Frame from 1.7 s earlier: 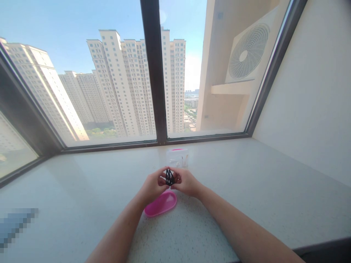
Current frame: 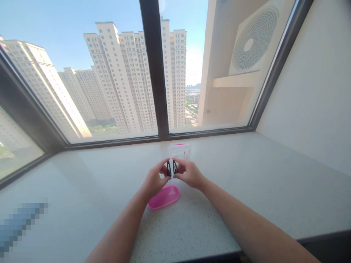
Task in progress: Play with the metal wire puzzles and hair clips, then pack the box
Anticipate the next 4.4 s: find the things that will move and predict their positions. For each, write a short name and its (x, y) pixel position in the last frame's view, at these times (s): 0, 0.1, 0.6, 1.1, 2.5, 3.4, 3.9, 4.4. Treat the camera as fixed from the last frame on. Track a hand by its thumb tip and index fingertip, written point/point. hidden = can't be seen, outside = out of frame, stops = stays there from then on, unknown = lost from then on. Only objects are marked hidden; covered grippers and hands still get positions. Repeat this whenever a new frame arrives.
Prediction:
right hand: (174, 177)/(171, 158) (174, 177)/(171, 159) (172, 180)/(169, 161) (173, 177)/(169, 159) (174, 173)/(169, 168) (175, 174)/(169, 169) (174, 174)/(174, 172) (172, 178)/(177, 175)

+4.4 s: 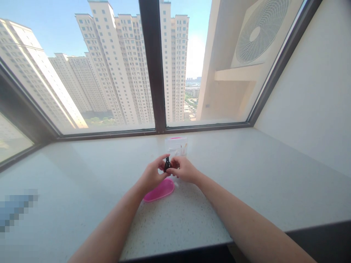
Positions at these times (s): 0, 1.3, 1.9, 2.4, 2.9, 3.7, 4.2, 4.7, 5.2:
right hand: (168, 172)/(172, 169) (169, 171)/(169, 164) (167, 168)/(166, 165) (167, 167)/(168, 163) (167, 167)/(165, 163) (167, 167)/(166, 165) (167, 169)/(167, 167) (168, 171)/(166, 166) (169, 175)/(168, 172)

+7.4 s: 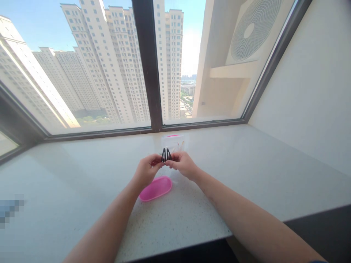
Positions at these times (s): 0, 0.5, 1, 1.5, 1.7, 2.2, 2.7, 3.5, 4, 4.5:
black snap hair clip: (164, 155) (153, 152) (154, 152) (153, 151) (155, 152) (155, 153) (154, 152) (155, 153) (155, 152) (158, 154)
left hand: (164, 163)/(165, 162) (158, 157)/(158, 158) (156, 158)/(158, 160) (156, 157)/(157, 160) (157, 158)/(158, 162) (157, 158)/(158, 162) (157, 159)/(158, 160) (157, 160)/(158, 161) (156, 159)/(159, 160) (159, 160)/(160, 162)
right hand: (166, 163)/(167, 163) (168, 159)/(166, 157) (168, 159)/(169, 161) (168, 158)/(169, 160) (168, 159)/(168, 161) (168, 158)/(169, 160) (170, 157)/(169, 153) (169, 160)/(168, 156) (168, 161)/(166, 157) (169, 160)/(168, 159)

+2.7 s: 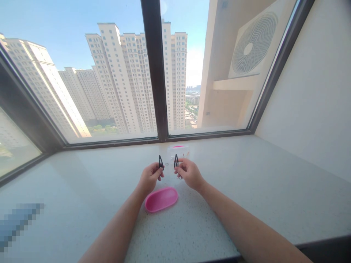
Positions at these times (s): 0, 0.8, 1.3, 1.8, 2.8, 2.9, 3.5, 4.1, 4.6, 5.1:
right hand: (175, 168)/(175, 164) (175, 170)/(174, 166) (174, 171)/(172, 167) (175, 170)/(174, 170) stops

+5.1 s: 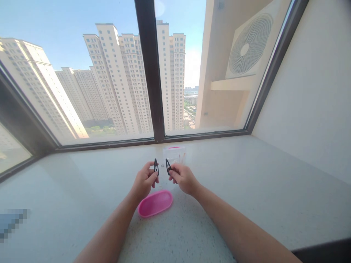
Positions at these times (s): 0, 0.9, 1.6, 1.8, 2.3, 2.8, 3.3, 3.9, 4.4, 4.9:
right hand: (170, 172)/(169, 174) (172, 170)/(171, 165) (171, 174)/(169, 166) (171, 175)/(170, 168) (170, 169)/(169, 169) (169, 170)/(169, 170) (170, 172)/(169, 171) (170, 173)/(168, 173) stops

